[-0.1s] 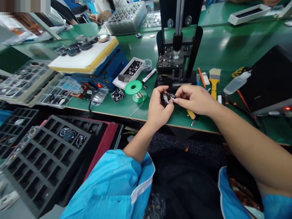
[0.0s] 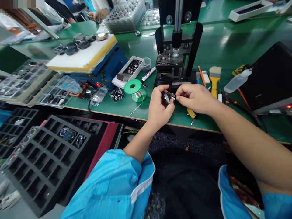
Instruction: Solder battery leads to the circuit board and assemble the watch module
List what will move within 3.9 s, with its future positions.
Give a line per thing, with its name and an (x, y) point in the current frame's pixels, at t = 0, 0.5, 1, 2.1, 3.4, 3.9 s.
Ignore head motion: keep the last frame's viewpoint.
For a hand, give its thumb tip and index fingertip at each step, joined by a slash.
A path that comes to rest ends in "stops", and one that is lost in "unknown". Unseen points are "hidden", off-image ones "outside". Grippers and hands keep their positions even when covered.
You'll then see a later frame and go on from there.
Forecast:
left hand: (170, 101)/(169, 87) (169, 100)/(168, 87) (170, 97)/(164, 85) (178, 102)/(174, 87) (174, 103)/(171, 97) (172, 102)/(171, 101)

